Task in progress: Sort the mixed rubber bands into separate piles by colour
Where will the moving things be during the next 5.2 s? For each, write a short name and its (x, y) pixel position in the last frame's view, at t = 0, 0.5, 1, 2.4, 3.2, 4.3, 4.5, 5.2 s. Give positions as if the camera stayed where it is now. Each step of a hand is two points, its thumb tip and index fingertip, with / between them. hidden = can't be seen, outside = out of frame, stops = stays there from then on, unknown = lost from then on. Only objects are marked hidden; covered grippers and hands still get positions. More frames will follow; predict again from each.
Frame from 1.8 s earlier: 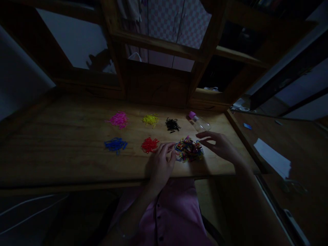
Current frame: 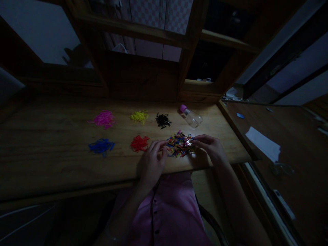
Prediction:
blue rubber band: hidden (178, 146) (179, 151) (95, 145) hidden hidden hidden hidden
left hand: (165, 149)/(169, 143) (175, 150)/(175, 141) (174, 155)/(181, 150) (92, 153)/(96, 147) (114, 150)/(116, 144) (181, 140)/(184, 140) (181, 140)/(183, 139) (180, 134)/(179, 132)
right hand: (194, 142)/(194, 139) (183, 148)/(184, 144) (182, 153)/(185, 150) (158, 144)/(155, 143) (187, 116)/(183, 111) (208, 135)/(205, 133) (209, 135)/(205, 133) (199, 137)/(197, 133)

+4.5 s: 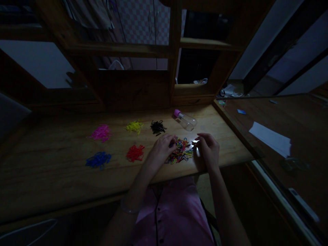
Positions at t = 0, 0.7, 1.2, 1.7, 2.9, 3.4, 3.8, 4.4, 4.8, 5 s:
blue rubber band: hidden (170, 139) (173, 139) (173, 140) (157, 125) (103, 147) (94, 160) hidden hidden hidden
yellow rubber band: hidden hidden hidden hidden (185, 139) (156, 145) (142, 155) (137, 128) hidden hidden
left hand: (175, 145)/(177, 144) (171, 140)/(171, 138) (176, 143)/(175, 141) (175, 142)/(172, 141) (160, 127)/(157, 128) (108, 149)/(104, 150) (92, 164)/(91, 162) (71, 173)/(74, 167) (122, 165)/(126, 165) (153, 167)/(157, 165)
right hand: (202, 138)/(199, 136) (190, 140)/(188, 137) (179, 143)/(175, 141) (178, 144)/(175, 139) (188, 140)/(187, 139) (160, 150)/(158, 149) (145, 156)/(143, 157) (144, 126)/(138, 123) (179, 127)/(177, 126) (182, 143)/(180, 140)

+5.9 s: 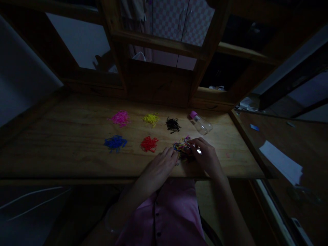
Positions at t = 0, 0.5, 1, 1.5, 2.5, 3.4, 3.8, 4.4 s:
small bunch of blue rubber bands: (174, 152) (174, 147) hidden hidden hidden (115, 139) hidden hidden
left hand: (176, 162)/(178, 164) (173, 151)/(176, 149) (174, 149)/(178, 149) (178, 146)/(178, 144) (175, 147)/(177, 145) (116, 138)/(114, 138) (138, 139)/(138, 137) (175, 154)/(176, 154)
right hand: (192, 146)/(187, 143) (184, 150)/(178, 147) (195, 147)/(190, 143) (190, 147)/(185, 142) (191, 146)/(185, 141) (194, 146)/(189, 143) (187, 147)/(181, 142) (184, 146)/(179, 142)

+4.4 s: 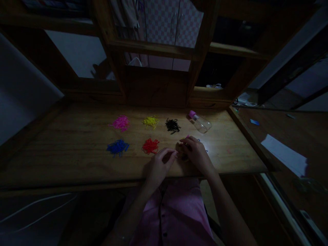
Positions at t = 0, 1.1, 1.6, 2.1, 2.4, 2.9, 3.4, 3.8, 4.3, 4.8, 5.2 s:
left hand: (176, 154)/(178, 154) (175, 153)/(177, 154) (175, 153)/(177, 155) (175, 153)/(177, 156) (175, 154)/(177, 155) (177, 154)/(178, 156) (177, 154)/(179, 156) (184, 159)/(184, 157) (181, 154)/(182, 155) (180, 154)/(182, 155) (184, 158)/(183, 160)
right hand: (185, 145)/(180, 142) (192, 145)/(187, 142) (196, 141)/(196, 141) (200, 139)/(197, 138) (200, 140)/(200, 141) (202, 143)/(197, 136) (203, 148)/(195, 144) (201, 150)/(197, 146) (200, 147)/(197, 145) (208, 157)/(204, 154) (199, 162)/(195, 158)

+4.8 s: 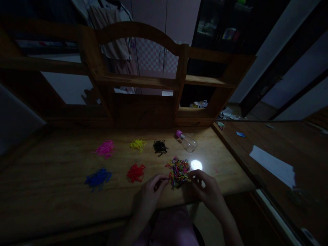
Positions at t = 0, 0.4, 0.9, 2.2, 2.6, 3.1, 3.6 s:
left hand: (167, 180)/(168, 181) (171, 184)/(170, 186) (173, 185)/(173, 186) (165, 178)/(167, 179) stops
right hand: (195, 181)/(190, 178) (187, 186)/(182, 183) (187, 182)/(185, 182) (190, 181)/(186, 180) (182, 197)/(178, 199) (181, 206)/(176, 201) (180, 194)/(172, 188)

